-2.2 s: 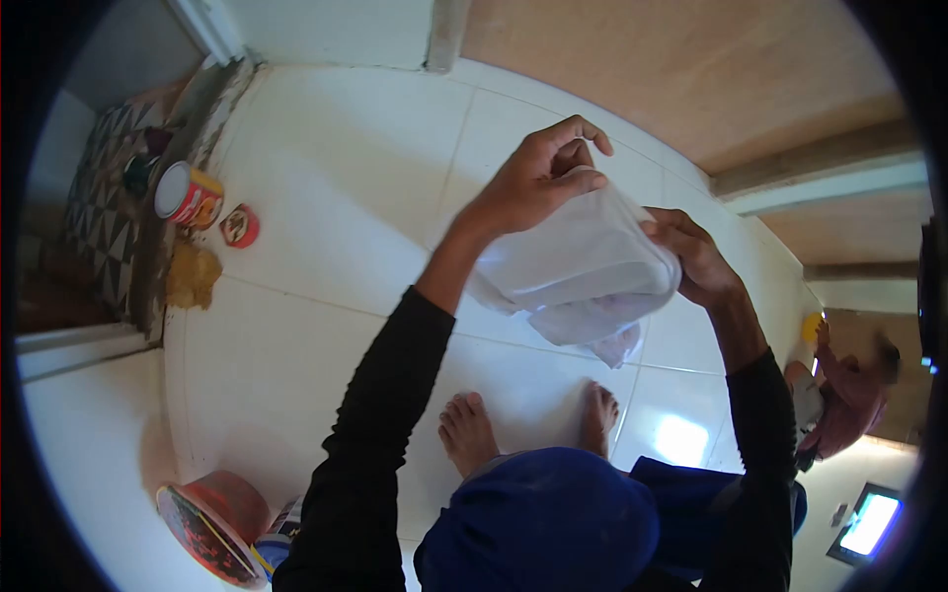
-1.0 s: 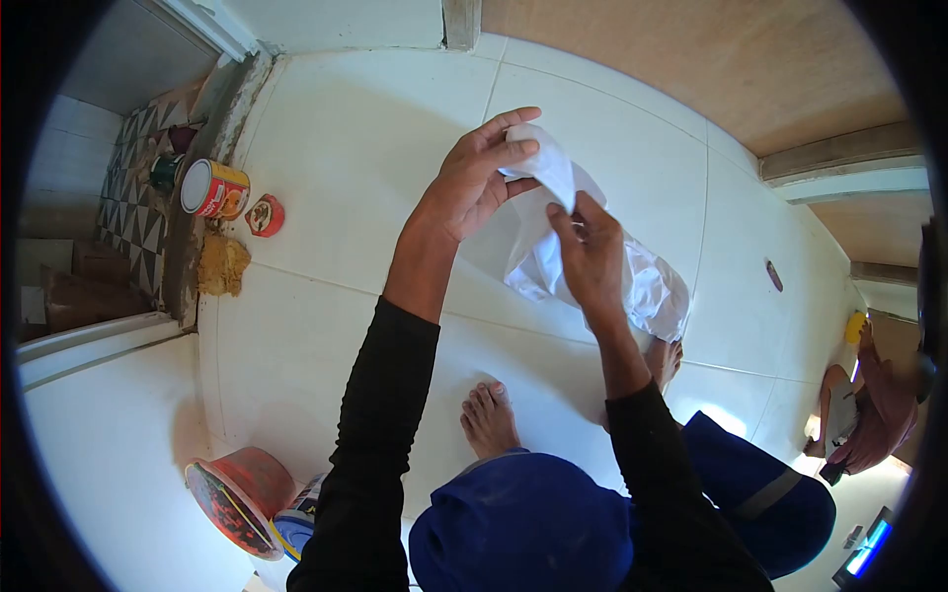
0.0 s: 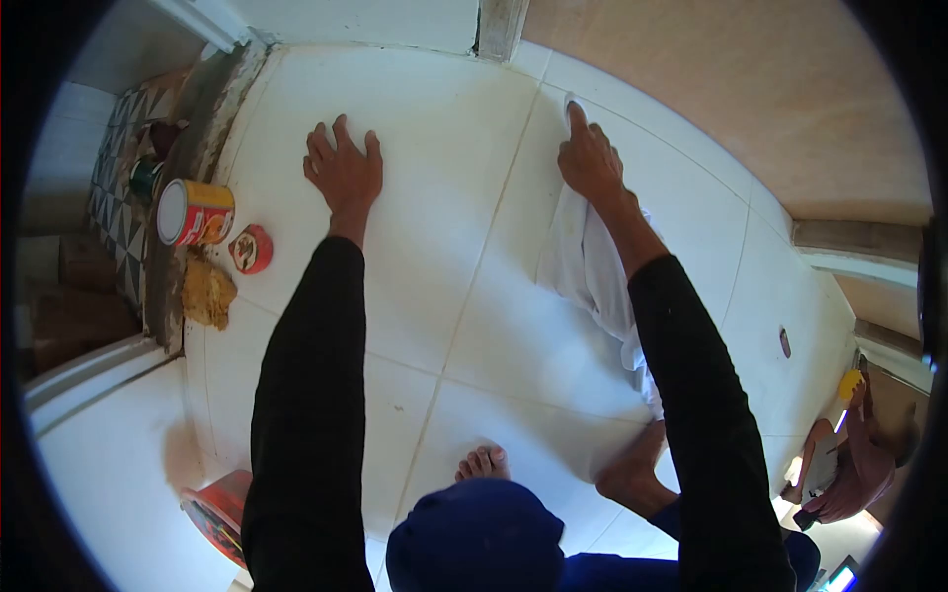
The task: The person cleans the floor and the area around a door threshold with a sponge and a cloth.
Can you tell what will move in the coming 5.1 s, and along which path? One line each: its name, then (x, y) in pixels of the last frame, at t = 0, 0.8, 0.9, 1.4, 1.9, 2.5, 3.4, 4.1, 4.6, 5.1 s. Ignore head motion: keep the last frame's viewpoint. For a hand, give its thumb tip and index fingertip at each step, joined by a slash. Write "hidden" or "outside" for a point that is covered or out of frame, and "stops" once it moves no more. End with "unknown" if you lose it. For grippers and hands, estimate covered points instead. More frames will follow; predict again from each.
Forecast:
white cloth: (592, 266) (594, 253) (591, 254) (615, 240) (597, 262) (574, 287) (581, 294) (579, 289) (557, 267) (570, 359)
right hand: (569, 145)/(572, 105) (535, 121)/(539, 116) (532, 128)/(536, 120) (520, 187)/(522, 166) (495, 257)/(500, 237) (486, 275)/(489, 241) (512, 258)/(503, 214) (508, 256)/(503, 206) (531, 152)/(531, 123) (462, 356)/(463, 329)

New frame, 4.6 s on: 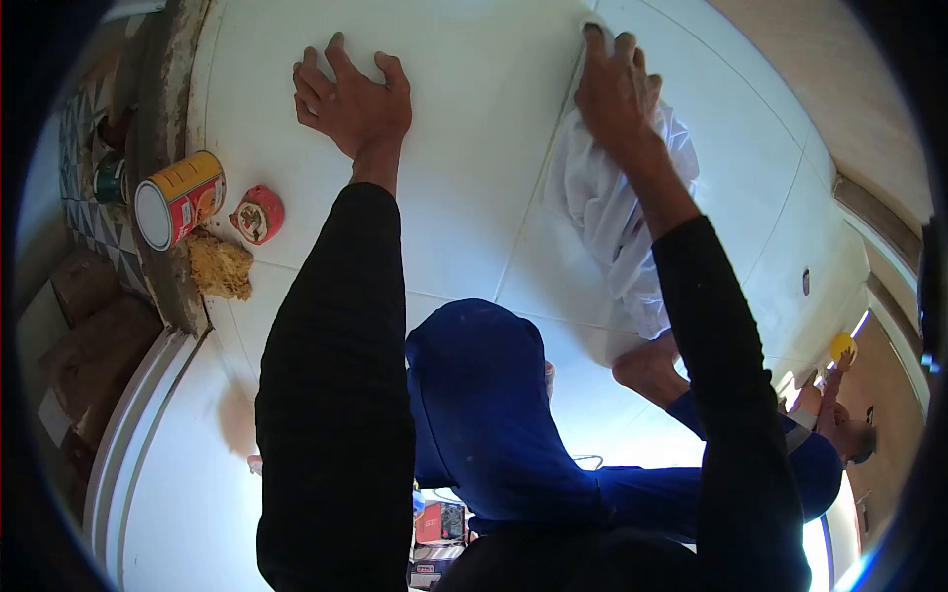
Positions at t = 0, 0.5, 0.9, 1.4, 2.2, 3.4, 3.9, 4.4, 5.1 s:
white cloth: (619, 207) (622, 297) (635, 289) (615, 346) (637, 358) (663, 195) (653, 206) (673, 253) (592, 140)
left hand: (383, 56)/(340, 38) (384, 56)/(341, 38) (391, 55)/(341, 40) (368, 225)/(364, 221) (502, 310)/(474, 282) (454, 163)/(428, 128) (454, 163)/(430, 131) (454, 163)/(429, 132) (444, 175)/(411, 145)
right hand: (593, 69)/(593, 33) (515, 291)/(514, 262) (574, 198)/(572, 164) (509, 362)/(496, 338) (582, 331)/(580, 298) (680, 37)/(654, 6) (677, 61)/(665, 25) (640, 231)/(682, 184) (551, 114)/(565, 54)

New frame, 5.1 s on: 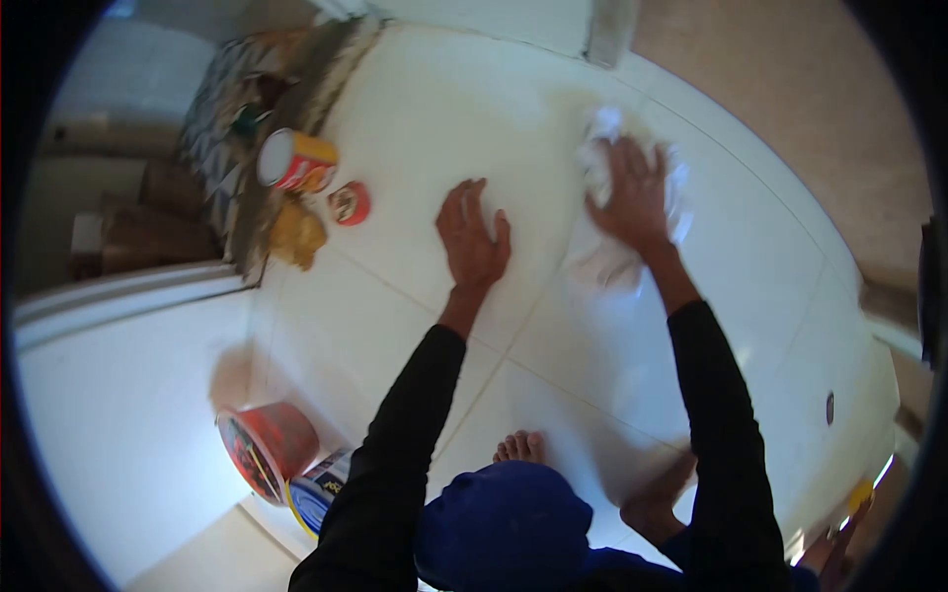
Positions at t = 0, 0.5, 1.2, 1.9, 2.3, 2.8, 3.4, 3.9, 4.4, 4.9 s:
white cloth: (619, 215) (639, 292) (560, 221) (486, 126) (461, 99) (461, 115) (447, 111) (463, 91) (469, 93) (481, 110)
left hand: (499, 213)/(482, 179) (421, 211)/(414, 198) (417, 153)/(398, 140) stops
right hand: (591, 190)/(604, 140) (632, 271)/(651, 224) (504, 166)/(494, 124) (434, 106)/(424, 71) (413, 73)/(402, 44) (400, 56)/(387, 43) (398, 100)/(379, 82) (407, 64)/(399, 35) (406, 60)/(398, 32) (431, 81)/(418, 55)

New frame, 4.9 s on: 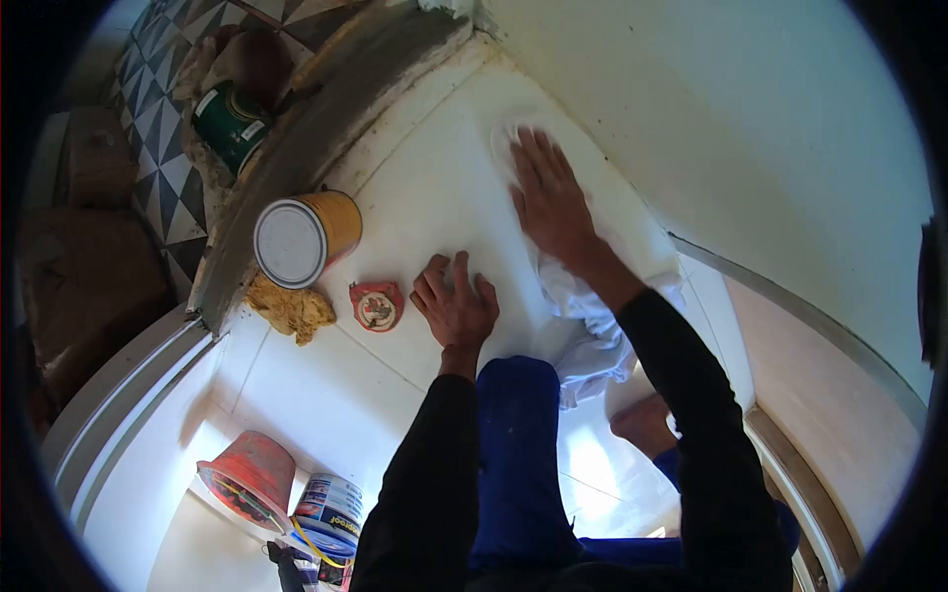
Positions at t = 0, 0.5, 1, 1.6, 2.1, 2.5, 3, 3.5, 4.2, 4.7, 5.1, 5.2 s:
white cloth: (578, 293) (573, 285) (586, 285) (619, 320) (644, 332) (655, 365) (644, 379) (618, 436) (578, 499) (584, 497) (599, 508) (598, 511)
left hand: (479, 277)/(463, 252) (478, 280)/(463, 255) (478, 276)/(463, 252) (476, 278)/(462, 253) (476, 277)/(465, 252) (479, 276)/(466, 252) (481, 277)/(467, 253) (483, 277)/(467, 256) (467, 248)/(447, 213) (682, 470)/(697, 465) (643, 453)/(663, 441) (637, 447)/(657, 433)
right hand: (521, 187)/(522, 143) (505, 181)/(511, 137) (474, 210)/(482, 165) (570, 216)/(585, 175) (579, 245)/(627, 216) (631, 289)/(672, 271) (622, 305)/(666, 288) (650, 354)/(682, 339) (608, 489)/(633, 477) (579, 485)/(607, 471) (623, 511)/(636, 510) (625, 510)/(639, 509)

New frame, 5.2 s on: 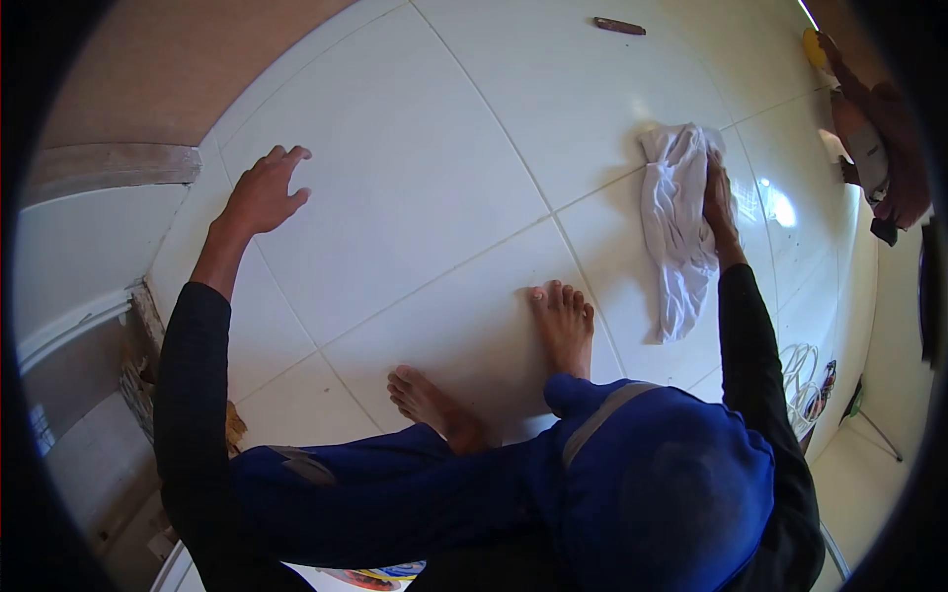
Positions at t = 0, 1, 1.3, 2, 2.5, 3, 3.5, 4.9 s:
white cloth: (678, 222) (636, 316) (631, 299) (635, 291) (637, 282) (634, 275) (613, 270) (408, 431)
left hand: (302, 192)/(304, 156) (326, 197)/(335, 167) (319, 234)/(327, 205) (308, 229)/(315, 201) (316, 202)/(325, 175) (288, 231)/(296, 198) (391, 363)/(391, 339) (401, 395)/(405, 360)
right hand: (696, 171)/(703, 146) (619, 246)/(626, 233) (633, 167)/(625, 178) (602, 219)/(570, 217) (591, 209)/(558, 216) (599, 206)/(572, 210) (553, 224)/(522, 233) (351, 425)/(312, 418)

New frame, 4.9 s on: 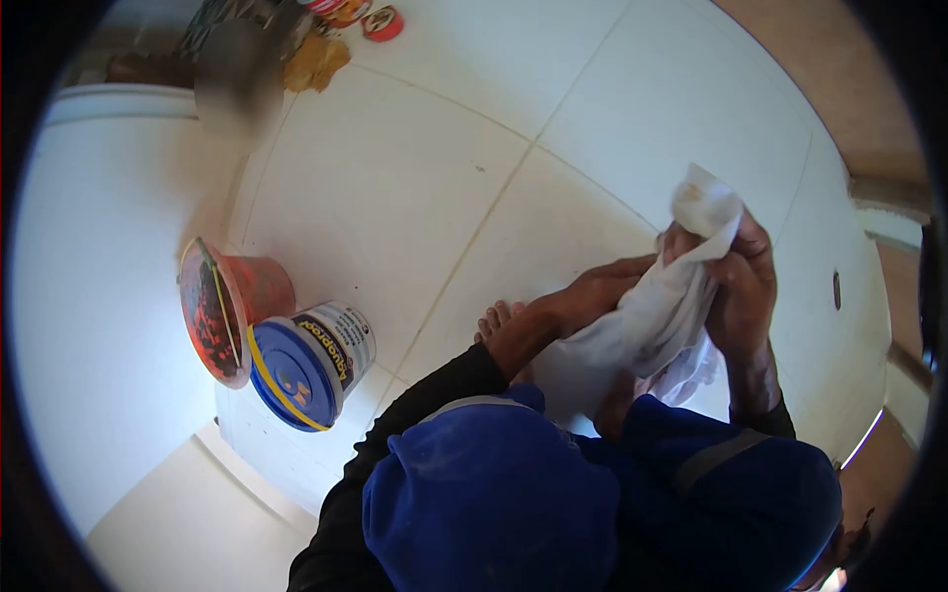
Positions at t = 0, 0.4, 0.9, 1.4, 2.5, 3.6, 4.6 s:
white cloth: (652, 311) (564, 313) (541, 298) (390, 361) (466, 353) (460, 291) (463, 301)
left hand: (647, 278)/(665, 263) (482, 309)/(508, 285) (423, 276)/(457, 269) (297, 341)/(293, 326) (412, 282)/(406, 280) (505, 216)/(496, 188) (484, 231)/(484, 225)
right hand: (707, 263)/(685, 208) (630, 270)/(625, 235) (633, 253)/(643, 208) (494, 353)/(488, 344) (681, 226)/(673, 220) (633, 313)/(634, 311) (633, 313)/(633, 311)

